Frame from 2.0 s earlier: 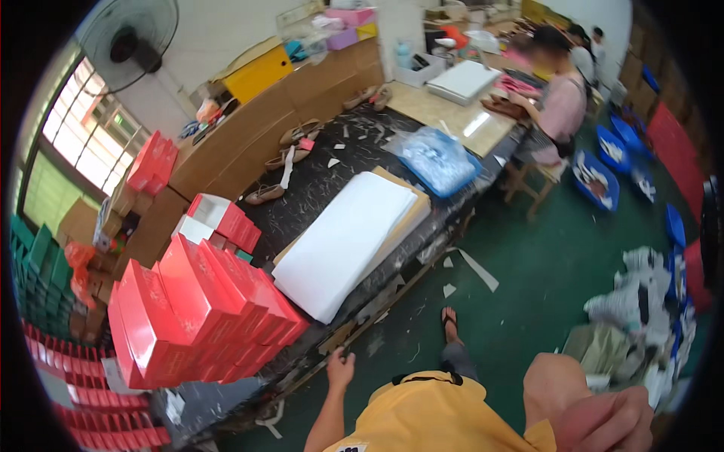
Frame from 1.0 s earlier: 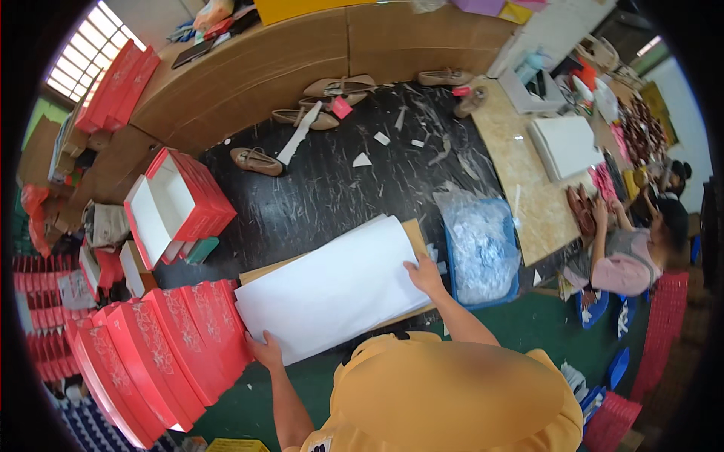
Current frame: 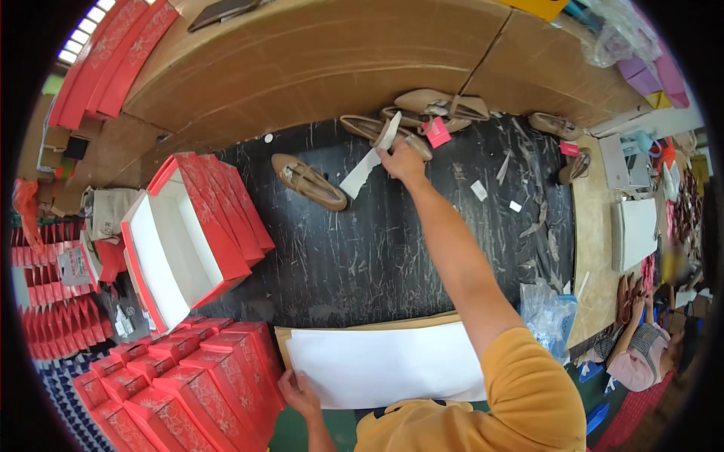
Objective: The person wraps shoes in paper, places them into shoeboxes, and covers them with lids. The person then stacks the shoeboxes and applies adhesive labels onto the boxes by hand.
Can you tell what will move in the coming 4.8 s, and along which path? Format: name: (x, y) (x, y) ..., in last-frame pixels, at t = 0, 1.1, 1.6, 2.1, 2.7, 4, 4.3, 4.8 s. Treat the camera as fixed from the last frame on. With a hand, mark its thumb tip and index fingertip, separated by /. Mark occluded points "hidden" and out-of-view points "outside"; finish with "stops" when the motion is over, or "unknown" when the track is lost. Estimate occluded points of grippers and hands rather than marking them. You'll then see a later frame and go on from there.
stack of white wrapping paper: (385, 365) (450, 364) stops
beige flat shoe: (385, 136) (410, 335) (391, 337) (346, 335) hidden hidden hidden hidden
beige flat shoe with pink tag: (575, 168) (575, 168) (575, 168) (561, 217) (358, 366) hidden (401, 370) (401, 370)
white tissue paper sheet: hidden (422, 377) (414, 360) (392, 356) (387, 362) (422, 367) (420, 375) (394, 349)
red shoebox with hinged lid: (181, 240) (181, 240) (181, 240) (181, 240) (181, 240) (387, 377) (382, 385) (365, 363)
left hand: (299, 377)/(290, 375) (389, 393)/(385, 371) (403, 381)/(374, 366) (369, 372)/(345, 360) (370, 376)/(340, 368) (402, 409)/(407, 401) (409, 416)/(405, 404) (405, 393)/(395, 364)
right hand: (374, 157)/(389, 143) (423, 373)/(424, 359) (548, 186)/(562, 190) (563, 255)/(552, 235) (377, 381)/(381, 351) (408, 372)/(418, 350) (513, 342)/(521, 328) (535, 326)/(537, 321)

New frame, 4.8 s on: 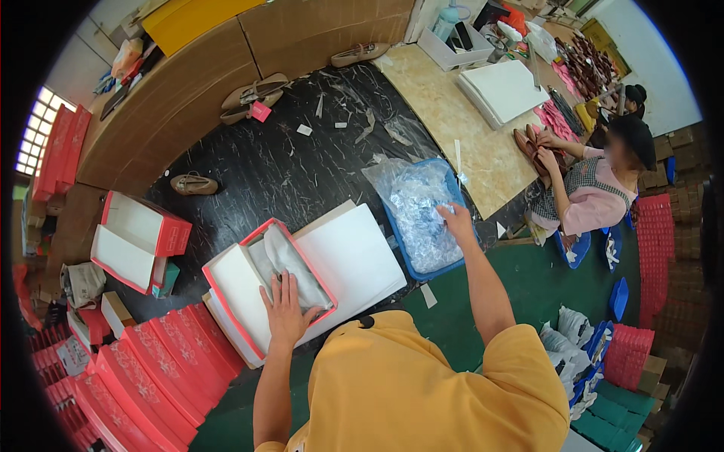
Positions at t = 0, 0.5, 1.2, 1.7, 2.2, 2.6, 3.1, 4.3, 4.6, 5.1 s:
beige flat shoe: (193, 184) (193, 184) (193, 184) (193, 184) (193, 184) (197, 181) (270, 259) hidden hidden hidden
beige flat shoe with pink tag: (360, 53) (360, 53) (360, 53) (360, 53) (360, 53) (360, 53) (360, 53) (341, 114) (344, 187) (282, 297)
white tissue paper sheet: hidden hidden hidden hidden hidden hidden (280, 299) (297, 284) (307, 276) (285, 282)
red shoebox with hinged lid: (269, 287) (270, 279) (283, 271) (295, 261) (111, 419) (115, 412) stops
left hand: (318, 308)/(290, 278) (240, 315)/(232, 308) (334, 290)/(282, 268) (321, 291)/(280, 275) outside/(114, 442) (254, 326)/(235, 315) (278, 325)/(256, 312) (296, 304)/(270, 302) (289, 296)/(278, 291) (285, 293)/(269, 310)
right hand: (438, 211)/(442, 208) (440, 206)/(447, 213) (359, 232)/(361, 218) (297, 245)/(300, 230) (318, 244)/(313, 231) (220, 187)/(212, 171) (288, 290)/(281, 254) (349, 120)/(347, 119) (358, 206)/(342, 202) (309, 268)/(309, 244)

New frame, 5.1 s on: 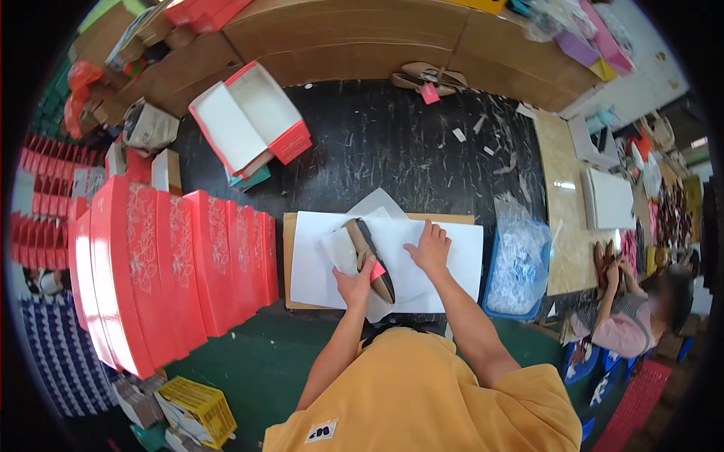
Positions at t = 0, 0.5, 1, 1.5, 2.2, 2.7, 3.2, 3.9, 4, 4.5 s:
beige flat shoe with pink tag: (371, 260) hidden hidden hidden (415, 248) (417, 252) (417, 252) hidden hidden hidden
white tissue paper sheet: (379, 249) (412, 237) (522, 224) (429, 245) (408, 247) (402, 250) (402, 250) hidden hidden hidden
red shoebox with hinged lid: (249, 118) (249, 118) (245, 92) (385, 255) (382, 253) (386, 249) (397, 248) (408, 251) (405, 250) (336, 253)
left hand: (378, 259)/(343, 263) (298, 172)/(280, 174) (212, 139)/(204, 142) (352, 257)/(343, 238) (423, 277)/(415, 244) (345, 256)/(344, 239) (375, 261)/(368, 239) (435, 284)/(417, 243) (425, 280)/(417, 244) (358, 357)/(308, 307)
right hand: (408, 251)/(420, 231) (428, 250)/(419, 231) (530, 246)/(521, 229) (422, 265)/(432, 242) (520, 276)/(519, 273) (490, 252)/(485, 246) (480, 224)/(476, 215) (431, 225)/(432, 222) (423, 225)/(424, 223) (456, 235)/(456, 225)

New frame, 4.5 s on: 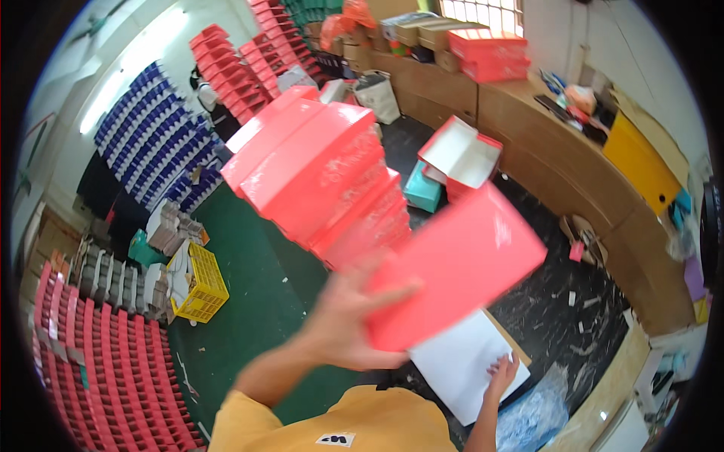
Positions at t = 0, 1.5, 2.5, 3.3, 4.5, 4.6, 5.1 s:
beige flat shoe: (587, 236) (471, 332) (463, 334) hidden hidden hidden hidden
beige flat shoe with pink tag: (577, 243) (577, 243) (569, 250) (452, 314) hidden hidden hidden
white tissue paper sheet: hidden (440, 315) (466, 349) (462, 322) (518, 327) (504, 309) (512, 363)
red shoebox with hinged lid: (460, 156) (460, 156) (460, 156) (460, 156) (482, 192) (487, 199) (469, 310)
left hand: (399, 342)/(413, 281) (422, 314)/(429, 287) (447, 350)/(435, 337) (448, 323)/(428, 303) (492, 176)/(495, 169) (497, 198)/(500, 191) (443, 354)/(454, 355)
right hand: (507, 357)/(513, 352) (457, 347)/(481, 345) (564, 272)/(571, 267) (444, 339)/(458, 334) (527, 352)/(510, 330) (516, 319)/(503, 308) (521, 372)/(509, 356)

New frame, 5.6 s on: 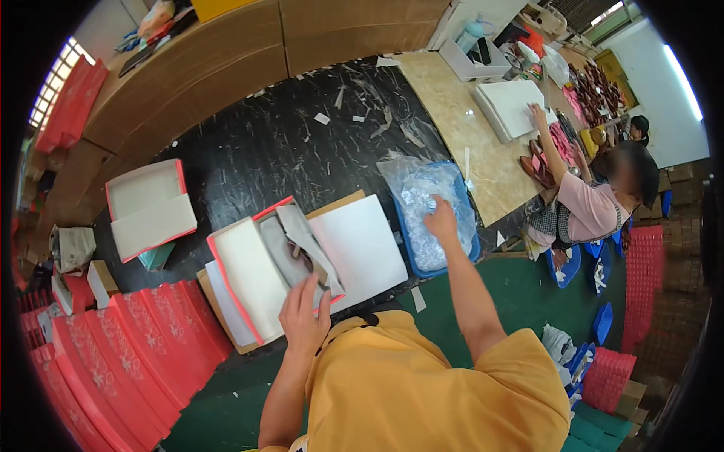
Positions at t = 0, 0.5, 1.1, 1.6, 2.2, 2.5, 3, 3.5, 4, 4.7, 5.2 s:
stack of white wrapping paper: (353, 251) (353, 251) (353, 251) (353, 251) (353, 251) (353, 251) (306, 277) (304, 277) (274, 274) (263, 285) (263, 285)
red shoebox with hinged lid: (275, 269) (277, 269) (274, 271) (299, 256) (242, 280) hidden hidden hidden hidden hidden hidden
red shoebox with hinged lid: (150, 210) (150, 210) (150, 210) (150, 210) (150, 210) (150, 210) (150, 210) (150, 210) (150, 210) (167, 207) (201, 201)
left hand: (332, 295)/(318, 277) (327, 294)/(302, 263) (313, 299)/(298, 274) (339, 277)/(297, 254) (291, 331)/(224, 311) unknown
right hand: (423, 215)/(424, 200) (446, 214)/(448, 207) (399, 207)/(397, 207) (316, 228)/(316, 241) (339, 251)/(333, 225) (340, 266)/(330, 236) (379, 232)/(397, 218) (391, 230)/(398, 229) (315, 210)/(313, 193) (206, 171)/(209, 171) (263, 168)/(267, 170)

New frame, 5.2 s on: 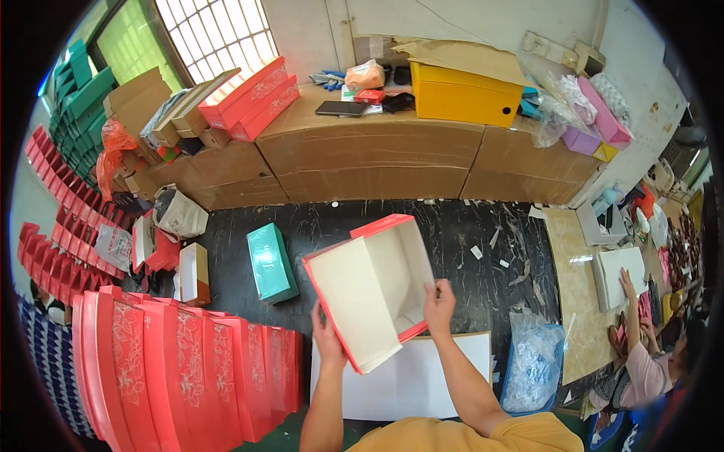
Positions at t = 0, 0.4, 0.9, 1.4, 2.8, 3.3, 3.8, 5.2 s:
red shoebox with hinged lid: (371, 290) (523, 285) (440, 370) (402, 416) hidden hidden hidden outside
red shoebox with hinged lid: hidden (334, 265) (291, 253) (291, 253) (291, 253) (291, 253) (291, 253) hidden
white adhesive label sheet: hidden hidden hidden hidden (134, 331) (189, 318) (189, 320) (157, 443)
left hand: (327, 310)/(323, 297) (296, 275)/(288, 266) (343, 390)/(323, 379) (275, 450)/(271, 447) (148, 348)/(156, 324) (207, 335)/(201, 328) (205, 329)/(195, 325) (166, 420)/(173, 419)
right hand: (428, 284)/(430, 287) (513, 309)/(517, 306) (482, 380)/(489, 370) (431, 389)/(439, 369) (372, 425)/(372, 417) outside outside/(275, 451) (177, 436)/(169, 428)

